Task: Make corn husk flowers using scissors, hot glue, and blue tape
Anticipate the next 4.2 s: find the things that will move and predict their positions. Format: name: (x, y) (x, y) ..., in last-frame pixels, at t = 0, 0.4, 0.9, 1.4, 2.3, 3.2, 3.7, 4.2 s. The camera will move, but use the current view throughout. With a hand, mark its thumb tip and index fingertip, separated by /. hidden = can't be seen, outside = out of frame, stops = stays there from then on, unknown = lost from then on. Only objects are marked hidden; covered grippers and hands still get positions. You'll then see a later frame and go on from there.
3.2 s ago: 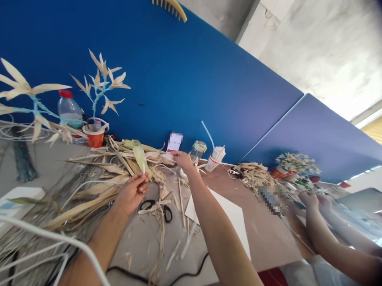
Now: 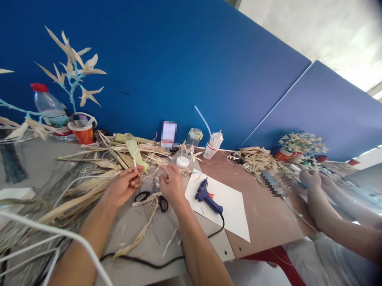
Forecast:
wide pale husk piece: (147, 180) (146, 182) (145, 185) (143, 189) (139, 172) stops
long tan husk strip: (140, 234) (140, 234) (140, 234) (140, 222) (148, 221) (178, 196) (188, 219) hidden
right hand: (162, 175)/(159, 167) (145, 203)/(143, 200) (147, 205)/(148, 202) (148, 192)/(150, 193) (160, 176)/(160, 176) (189, 159)/(182, 164) (216, 128)/(201, 137) (147, 171)/(147, 163)

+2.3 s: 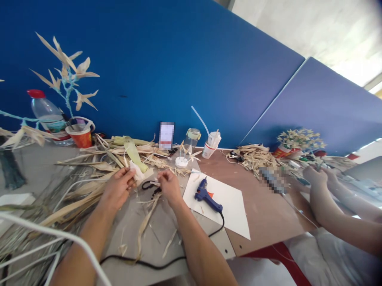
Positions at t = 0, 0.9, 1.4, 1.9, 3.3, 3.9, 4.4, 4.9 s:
narrow white husk petal: (127, 162) (131, 165) (131, 165) hidden (143, 161) (133, 158) (117, 156) (117, 155)
wide pale husk piece: (138, 174) (140, 174) (141, 173) (141, 173) (144, 188) (137, 186) (128, 170) (129, 169)
long tan husk strip: (145, 222) (176, 195) (179, 216) hidden hidden hidden hidden hidden
left hand: (140, 170)/(135, 172) (141, 173)/(136, 174) (141, 172)/(136, 174) (140, 171)/(137, 174) (144, 184)/(146, 180) (136, 183)/(139, 178) (128, 168)/(127, 169) (127, 167)/(125, 170)
right hand: (159, 177)/(159, 177) (187, 159)/(180, 164) (209, 128)/(194, 138) (145, 173)/(145, 165) (147, 176)/(145, 168) (136, 177)/(133, 170) (184, 140)/(180, 144) (192, 129)/(183, 142)

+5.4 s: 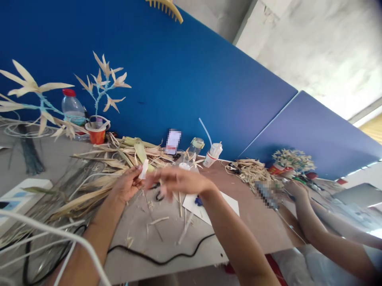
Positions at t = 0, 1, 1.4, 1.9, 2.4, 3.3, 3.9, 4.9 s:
black-handled scissors: (159, 193) (159, 193) (159, 193) (159, 193) (161, 194) (164, 196) (165, 195) (167, 186)
narrow white husk petal: (136, 159) (145, 162) (145, 162) (145, 162) (150, 161) (154, 161) (151, 161) (147, 162)
wide pale husk piece: (144, 169) (151, 175) (151, 175) (151, 176) (154, 178) (157, 174) (156, 172) (151, 170)
left hand: (145, 168)/(142, 168) (153, 172)/(148, 174) (153, 172)/(149, 173) (154, 173)/(149, 174) (157, 175)/(152, 178) (158, 177)/(155, 175) (157, 178)/(154, 174) (155, 175)/(150, 173)
right hand: (161, 170)/(154, 170) (167, 193)/(167, 195) (158, 191)/(164, 181) (175, 171)/(176, 163) unknown

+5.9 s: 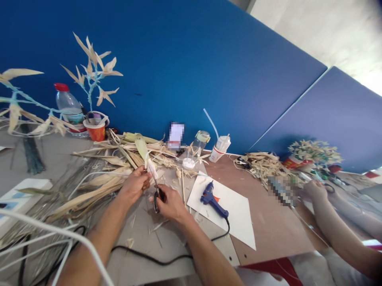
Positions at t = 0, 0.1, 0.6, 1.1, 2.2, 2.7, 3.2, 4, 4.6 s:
narrow white husk petal: (146, 159) (146, 158) (148, 159) (148, 159) (148, 158) (152, 160) (150, 158) (154, 158) (154, 160)
right hand: (151, 198)/(152, 195) (151, 198)/(152, 193) (151, 198)/(151, 192) (151, 198)/(151, 192) (155, 197)/(153, 192) (155, 195)/(154, 190) (158, 193)/(156, 190) (157, 192)/(156, 187) (157, 191)/(156, 186)

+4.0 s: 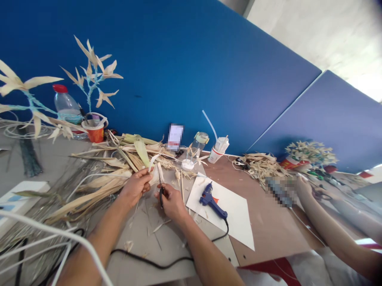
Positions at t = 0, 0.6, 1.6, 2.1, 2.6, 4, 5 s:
black-handled scissors: (161, 191) (162, 191) (168, 187) (166, 198) (160, 200) stops
narrow white husk petal: (153, 160) (154, 161) (150, 161) (141, 160) (144, 159) stops
left hand: (156, 174)/(156, 171) (158, 176)/(157, 172) (155, 172)/(154, 170) (151, 170)/(150, 170) (147, 167)/(151, 168) (149, 167)/(153, 172) (155, 172)/(153, 171)
right hand: (156, 194)/(155, 189) (156, 193)/(156, 188) (163, 187)/(164, 181) (165, 201)/(170, 186) (167, 178)/(164, 177) (167, 157)/(167, 159) (168, 177)/(170, 178)

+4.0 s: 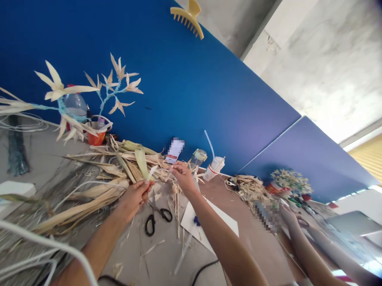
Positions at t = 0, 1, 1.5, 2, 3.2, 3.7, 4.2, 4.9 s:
black-handled scissors: (156, 216) (156, 216) (156, 216) (156, 216) (156, 216) (155, 216) (163, 201) (159, 200)
narrow white husk petal: (152, 172) (149, 172) (157, 174) (159, 176) (146, 174) (147, 174) (149, 175) (158, 175)
left hand: (153, 180)/(154, 184) (157, 185)/(153, 184) (160, 190)/(157, 186) (164, 189)/(161, 189) (156, 184)/(149, 187) (157, 185)/(150, 189) (158, 184)/(154, 189) (164, 190)/(157, 194)
right hand: (170, 171)/(169, 172) (169, 192)/(170, 193) (172, 189)/(166, 193) (169, 190)/(167, 194) (167, 206)/(165, 203) (161, 216)/(166, 213) (171, 196)/(176, 198) (165, 193)/(165, 195)

